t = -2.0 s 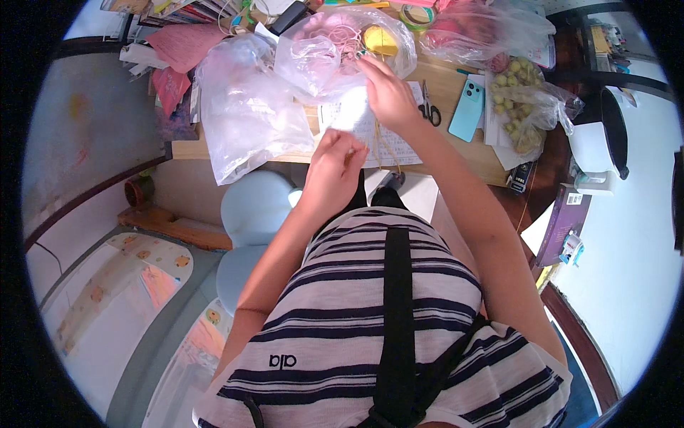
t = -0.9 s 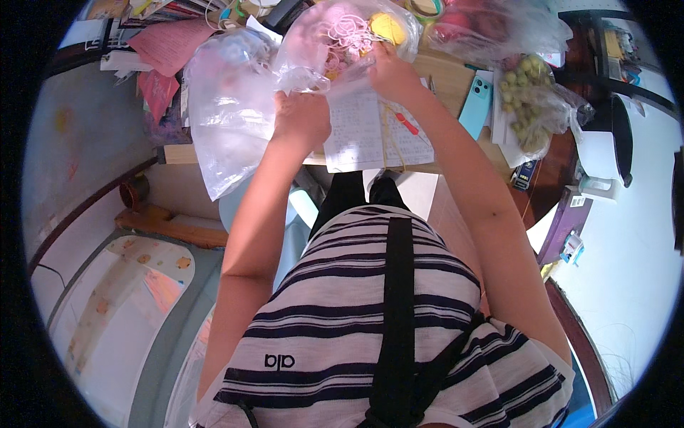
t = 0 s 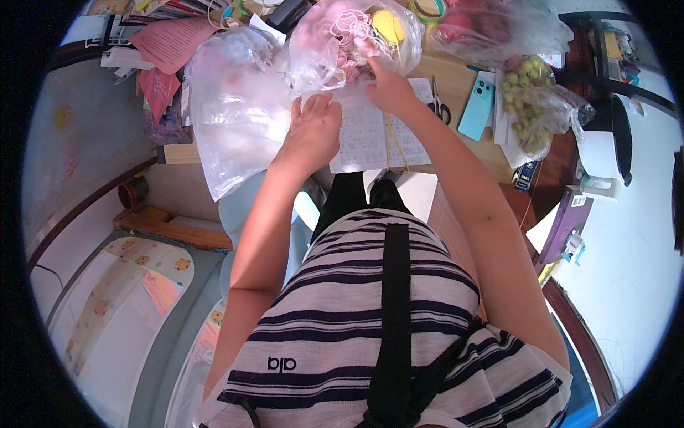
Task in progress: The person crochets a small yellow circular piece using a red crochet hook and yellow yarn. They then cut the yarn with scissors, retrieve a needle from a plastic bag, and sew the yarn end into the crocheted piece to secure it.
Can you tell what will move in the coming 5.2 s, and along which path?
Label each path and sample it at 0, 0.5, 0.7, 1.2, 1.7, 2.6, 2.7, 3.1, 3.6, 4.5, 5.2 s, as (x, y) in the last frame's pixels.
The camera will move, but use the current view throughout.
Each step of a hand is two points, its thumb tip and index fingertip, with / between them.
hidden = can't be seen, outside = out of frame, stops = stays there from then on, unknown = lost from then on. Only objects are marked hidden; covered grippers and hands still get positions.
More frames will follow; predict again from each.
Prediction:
yellow crocheted circle: hidden (337, 118) (310, 134) (250, 173) (173, 141) (152, 167) (178, 179) (168, 159) (159, 141) (177, 185) hidden
translucent plastic bag of crochet accessories: (237, 107) (237, 107) (237, 107) (237, 107) (237, 107) (232, 91) (223, 101) (200, 104) (211, 86) (264, 121) (277, 118)
left hand: (331, 122)/(333, 115) (329, 124)/(327, 120) (311, 142)/(314, 136) (232, 175)/(237, 167) (145, 144)/(153, 133) (138, 160)/(149, 151) (171, 174)/(178, 169) (189, 150)/(189, 148) (148, 141)/(147, 130) (169, 180)/(172, 174) (248, 112)/(249, 110)
right hand: (372, 84)/(371, 57) (411, 76)/(411, 70) (407, 125)/(410, 116) (412, 142)/(414, 134) (257, 175)/(242, 130) (269, 106)/(244, 68) (266, 124)/(235, 86) (238, 103)/(194, 55) (246, 48)/(249, 23) (289, 45)/(275, 59) (289, 61)/(281, 64)

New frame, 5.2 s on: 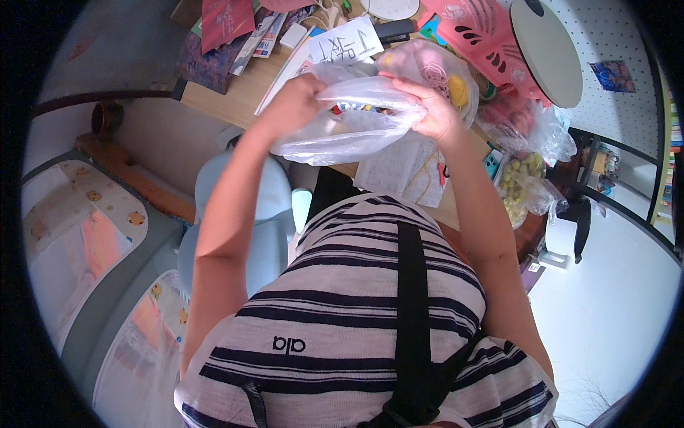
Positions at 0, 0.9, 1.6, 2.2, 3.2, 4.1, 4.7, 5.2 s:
translucent plastic bag of crochet accessories: (347, 118) (328, 114) (334, 110) (332, 104) (328, 106) (325, 101) (319, 109) (323, 107)
blue and white crocheted flower: hidden (339, 112) (339, 112) (339, 112) (330, 103) (341, 116) (353, 128) (353, 128)
left hand: (328, 99)/(325, 97) (258, 95)/(271, 99) (322, 120)/(312, 133) (277, 121)/(296, 107) (284, 103)/(294, 113) (286, 107)/(268, 99) (268, 87)/(263, 94) (282, 93)/(274, 93)
right hand: (395, 80)/(380, 76) (356, 136)/(355, 101) (355, 94)/(362, 83) (367, 54)/(358, 61) (339, 108)/(345, 90) (355, 112)/(342, 102) (324, 101)/(324, 96) (338, 87)/(340, 73)

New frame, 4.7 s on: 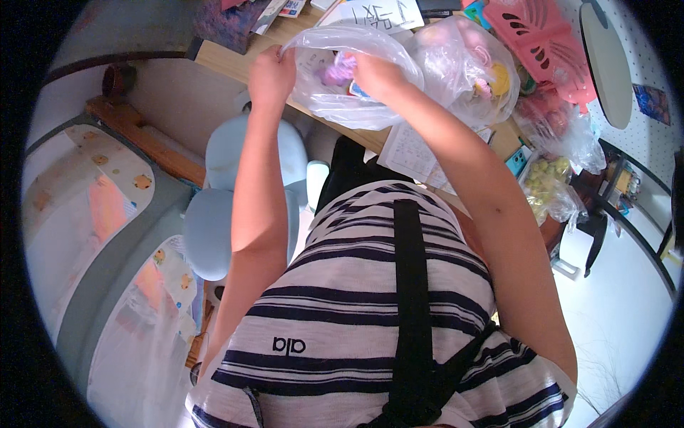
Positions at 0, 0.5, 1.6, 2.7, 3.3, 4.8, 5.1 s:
yellow crocheted circle: hidden hidden hidden hidden (279, 111) (473, 387) (474, 389)
yellow plastic needle: hidden hidden hidden hidden hidden (486, 387) (500, 384)
translucent plastic bag of crochet accessories: (349, 77) (355, 76) (366, 83) (368, 84) stops
left hand: (294, 49)/(288, 56) (310, 57)/(301, 55) (315, 57)/(310, 65) (316, 59)/(313, 60) (286, 106)/(276, 85) (467, 394)/(481, 382) (470, 393)/(479, 389)
right hand: (356, 70)/(356, 64) (373, 56)/(377, 42) (385, 68)/(382, 57) (388, 81)/(390, 78) (417, 161)/(417, 157) (486, 390)/(483, 383) (493, 388)/(488, 382)

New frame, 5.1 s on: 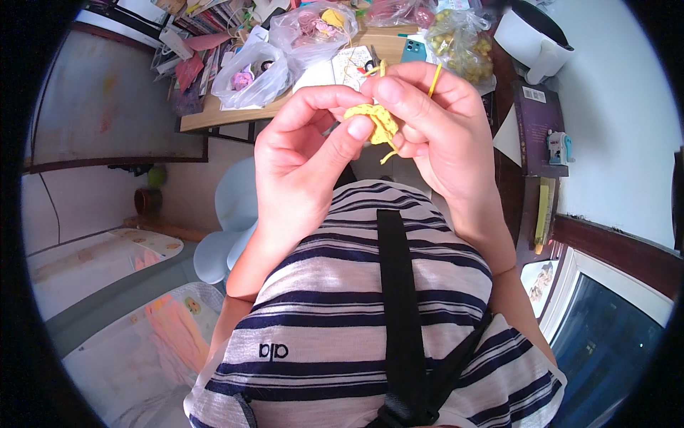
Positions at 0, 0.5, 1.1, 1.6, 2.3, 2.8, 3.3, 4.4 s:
yellow crocheted circle: (374, 122) (368, 110) (371, 93) (359, 91) (351, 118) (339, 139) (358, 129) (350, 132)
yellow plastic needle: (434, 83) (440, 76) (462, 67) (475, 85) (495, 157) (488, 210) (457, 153) (252, 78)
left hand: (361, 125)/(361, 99) (353, 106)/(361, 91) (356, 101)/(355, 85) (355, 113)/(346, 101) (364, 141)/(363, 139) (358, 164)/(350, 164) (362, 155)/(366, 141) (245, 75)/(255, 60)
right hand: (389, 76)/(366, 81) (405, 68)/(378, 77) (437, 56)/(407, 63) (455, 77)/(427, 91) (428, 170)/(433, 164) (402, 229)/(400, 211) (402, 142)/(403, 146) (345, 115)/(348, 110)

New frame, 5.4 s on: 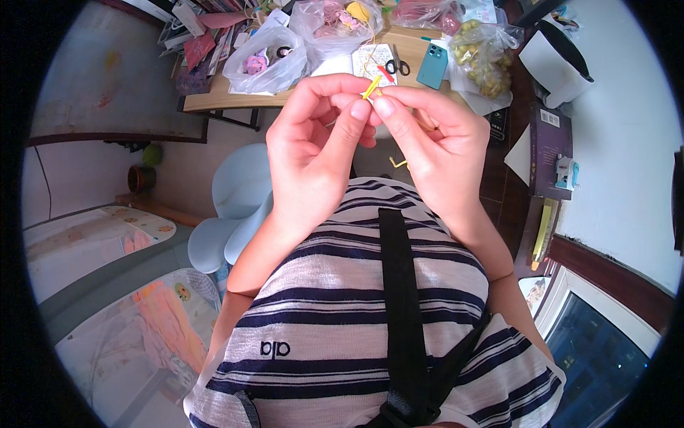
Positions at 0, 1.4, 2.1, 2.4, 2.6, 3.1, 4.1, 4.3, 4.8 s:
yellow plastic needle: (370, 89) (384, 101) (386, 105) (384, 104) (386, 104) (397, 104) (407, 129) stops
left hand: (365, 105)/(366, 86) (372, 117)/(363, 108) (373, 120)/(364, 115) (371, 124)/(363, 113) (372, 123)/(364, 113) (378, 122)/(377, 115) (382, 134)/(393, 127) stops
right hand: (386, 105)/(376, 95) (390, 109)/(385, 101) (387, 115)/(385, 108) (389, 114)/(387, 113) (391, 113)/(389, 114) (401, 114)/(397, 110) (419, 100)/(408, 113) (425, 97)/(413, 104) (429, 98)/(418, 98)

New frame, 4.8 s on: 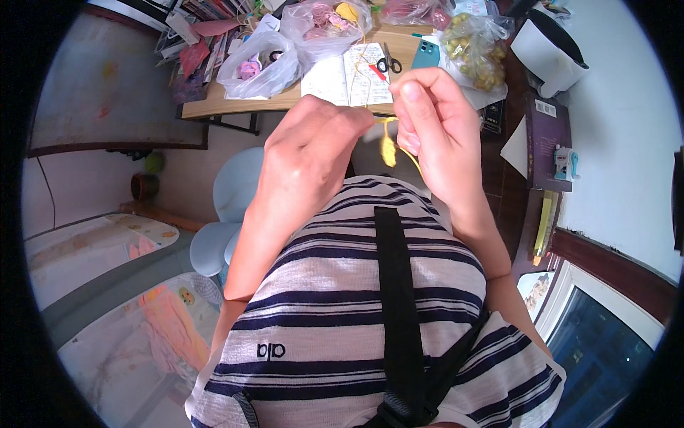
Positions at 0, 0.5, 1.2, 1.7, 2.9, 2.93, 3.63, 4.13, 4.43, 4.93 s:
yellow crocheted circle: (388, 151) (396, 128) (392, 107) (382, 112) (370, 106) (371, 106) (372, 99) (385, 99) (377, 105) (390, 109)
yellow plastic needle: (383, 121) (385, 85) (444, 57) (444, 69) (441, 68) (445, 67) (418, 100) (433, 92) (419, 93) (430, 84)
left hand: (354, 130)/(365, 121) (378, 119)/(367, 61) (387, 111)/(393, 81) (377, 117)/(378, 82) (372, 109)/(366, 84) (373, 110)/(368, 85) (375, 102)/(369, 78) (389, 100)/(384, 81) (379, 103)/(380, 86) (388, 98)/(387, 86)
right hand: (402, 90)/(392, 91) (428, 94)/(408, 101) (469, 91)/(442, 87) (453, 108)/(430, 108) (455, 104)/(442, 94) (459, 103)/(443, 92) (447, 114)/(427, 95) (449, 93)/(451, 78) (446, 81)/(435, 68) (444, 68)/(437, 51)

